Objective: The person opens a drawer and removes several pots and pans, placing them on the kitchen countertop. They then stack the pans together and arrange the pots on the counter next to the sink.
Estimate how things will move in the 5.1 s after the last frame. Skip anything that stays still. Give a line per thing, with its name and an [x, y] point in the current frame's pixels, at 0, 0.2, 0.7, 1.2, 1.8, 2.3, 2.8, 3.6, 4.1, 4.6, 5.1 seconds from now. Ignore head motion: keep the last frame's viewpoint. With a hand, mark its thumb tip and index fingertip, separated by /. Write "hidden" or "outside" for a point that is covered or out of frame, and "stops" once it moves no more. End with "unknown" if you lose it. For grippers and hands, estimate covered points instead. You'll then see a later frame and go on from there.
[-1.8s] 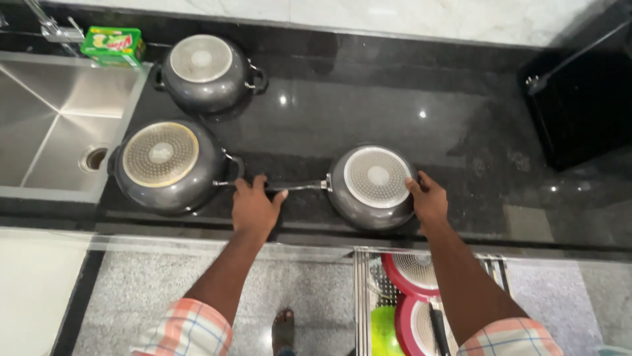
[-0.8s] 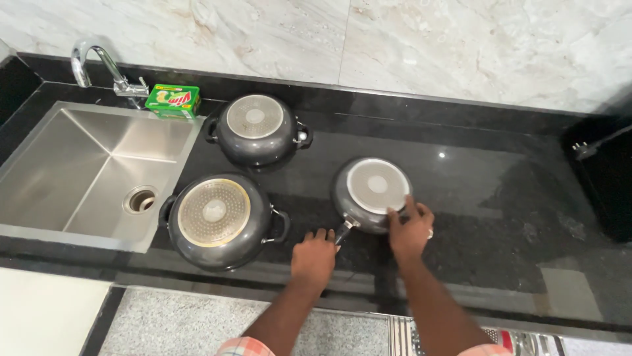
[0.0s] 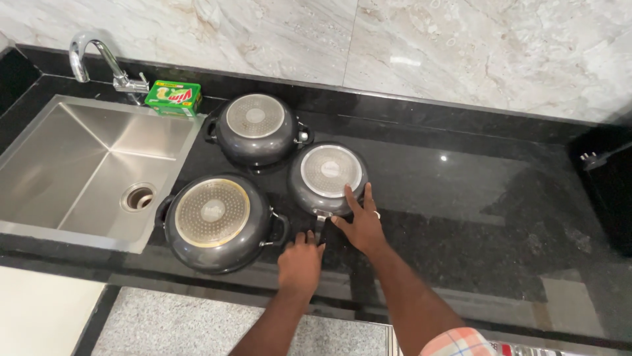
small gray frying pan: [329, 179] [323, 181] [320, 181] [321, 161] stops
bright red frying pan: outside outside outside outside outside outside outside [557, 299] [600, 331] outside outside
left hand: [324, 247]/[308, 235] [319, 249]/[305, 231] [310, 249]/[300, 241] [366, 267]/[364, 248] [455, 324]/[462, 313] [422, 329]/[419, 319] [412, 298]/[399, 285] [415, 296]/[411, 292] [418, 311]/[415, 316] [441, 345]/[432, 338] outside
right hand: [333, 220]/[348, 185] [327, 223]/[341, 187] [325, 256]/[350, 210] [381, 270]/[391, 241] [513, 335]/[509, 326] outside [502, 334]/[510, 326] [480, 322]/[487, 305] [500, 343]/[502, 321] outside outside

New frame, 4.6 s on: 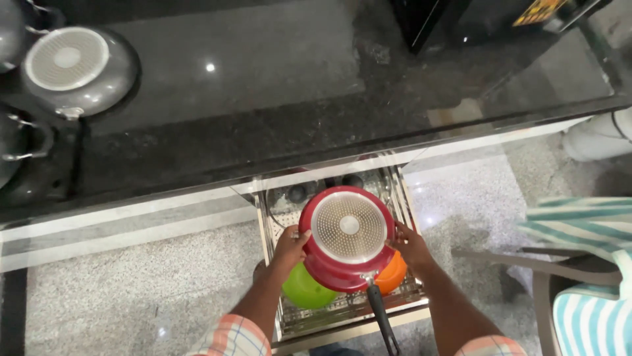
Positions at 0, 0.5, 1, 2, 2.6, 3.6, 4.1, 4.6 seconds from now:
bright red frying pan: [348, 235] [348, 277] [301, 256] [195, 124] [204, 130] [220, 127] [217, 133] [212, 134]
left hand: [309, 232]/[305, 230] [295, 247]/[295, 241] [245, 210]/[249, 196] [164, 157]/[156, 125] [172, 163]/[164, 143] [180, 155]/[171, 136] [173, 161]/[164, 142] [162, 162]/[152, 142]
right hand: [387, 241]/[389, 220] [393, 243]/[393, 233] [368, 209]/[361, 203] [309, 130]/[317, 124] [299, 137]/[305, 131] [298, 141]/[311, 127] [283, 145]/[299, 127] [275, 158]/[292, 128]

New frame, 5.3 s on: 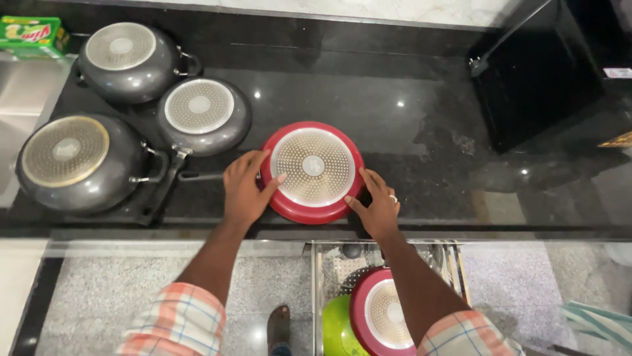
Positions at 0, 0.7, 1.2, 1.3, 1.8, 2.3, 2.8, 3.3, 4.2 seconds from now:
bright red frying pan: [312, 171] [320, 159] stops
maroon flat pan: [381, 312] [381, 312] [381, 312] [391, 294] [378, 292] [385, 303] [390, 300] [393, 279] [296, 194]
left hand: [283, 178]/[267, 151] [356, 225]/[354, 208] [386, 254]/[386, 241] [383, 258]/[382, 246] [366, 283]/[356, 263] [375, 282]/[363, 262] [373, 279]/[373, 260] [365, 277]/[364, 278] [197, 247]/[219, 260]
right hand: [346, 200]/[363, 170] [431, 223]/[433, 215] [437, 260]/[436, 250] [430, 270]/[428, 257] [421, 281]/[428, 264] [427, 277]/[432, 273] [450, 284]/[454, 277] [473, 308]/[470, 290] [344, 234]/[332, 245]

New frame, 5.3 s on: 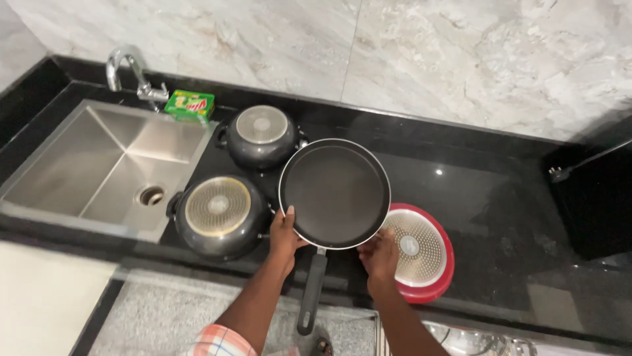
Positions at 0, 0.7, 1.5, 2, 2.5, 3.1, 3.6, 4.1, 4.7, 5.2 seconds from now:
bright red frying pan: [417, 251] [410, 250] [476, 244] [477, 237] [477, 239] [484, 244] [488, 247] [480, 246] [484, 190] [406, 164]
maroon flat pan: [335, 193] [338, 175] [373, 172] [389, 174] [389, 178] [391, 181] [399, 170] stops
left hand: [292, 209]/[296, 205] [303, 187]/[308, 188] [347, 186]/[345, 183] [365, 186]/[360, 180] [365, 193]/[356, 182] [364, 193]/[344, 178] [413, 184]/[406, 176] [455, 256]/[440, 219] [439, 220]/[438, 200] [398, 200]/[388, 197]
right hand: [388, 230]/[371, 233] [341, 238]/[346, 236] [402, 241]/[409, 244] [408, 243]/[415, 240] [407, 246]/[413, 243] [417, 257]/[423, 253] [482, 261]/[493, 263] [509, 278]/[526, 295] [512, 200]/[529, 184] [433, 206]/[433, 203]

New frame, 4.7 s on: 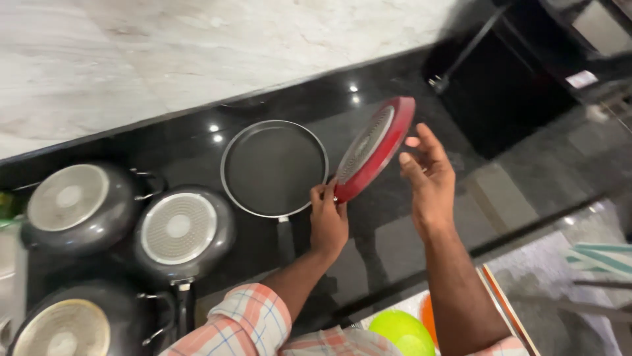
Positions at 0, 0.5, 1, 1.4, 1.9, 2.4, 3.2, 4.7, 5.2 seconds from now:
small gray frying pan: [184, 233] [184, 233] [184, 233] [184, 233] [184, 233] [184, 233] [187, 235] [170, 237] [192, 193]
bright red frying pan: [374, 148] [282, 153] [284, 168] [287, 169] [283, 171] [276, 167] [269, 166] stops
left hand: [344, 200]/[334, 178] [295, 198]/[284, 196] [282, 208]/[248, 204] [280, 209]/[252, 207] [273, 213]/[257, 211] [261, 208]/[254, 209] [170, 243]/[129, 244] [154, 238]/[163, 237] [231, 201]/[227, 202]
right hand: [402, 159]/[413, 130] [333, 184]/[335, 176] [324, 193]/[331, 181] [324, 196]/[336, 183] [327, 191]/[333, 170] [319, 186]/[327, 167] [229, 263]/[226, 268] [198, 300]/[202, 291] [226, 264]/[244, 234]

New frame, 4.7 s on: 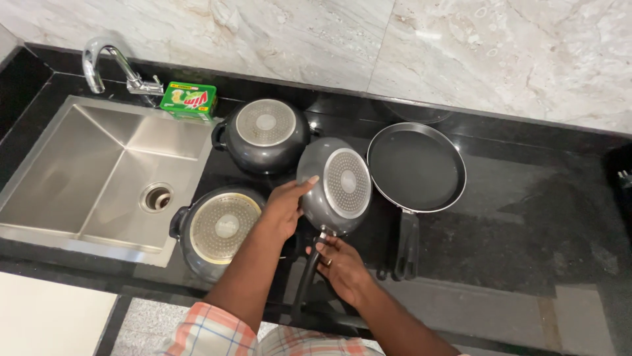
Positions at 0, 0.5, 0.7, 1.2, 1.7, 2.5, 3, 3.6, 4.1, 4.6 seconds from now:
small gray frying pan: [335, 185] [383, 159] [417, 154] [421, 155] [421, 151] [412, 154] [407, 154] [375, 147] stops
bright red frying pan: [417, 167] [417, 167] [417, 167] [417, 167] [417, 167] [431, 197] [427, 194] [395, 185] [389, 185] [400, 184]
left hand: [313, 180]/[314, 183] [404, 179]/[394, 179] [432, 178]/[427, 168] [386, 190]/[393, 201] [405, 203]/[402, 210] [411, 205]/[403, 216] [410, 210]/[410, 215] [376, 202]/[379, 206] [369, 194]/[361, 202] [298, 180]/[299, 187]
right hand: [319, 245]/[321, 240] [360, 229]/[378, 212] [393, 212]/[388, 209] [406, 187]/[396, 195] [407, 192]/[402, 196] [423, 208]/[454, 199] [415, 206]/[442, 188] [381, 200]/[408, 179] [392, 190]/[423, 180] [344, 175]/[355, 157]

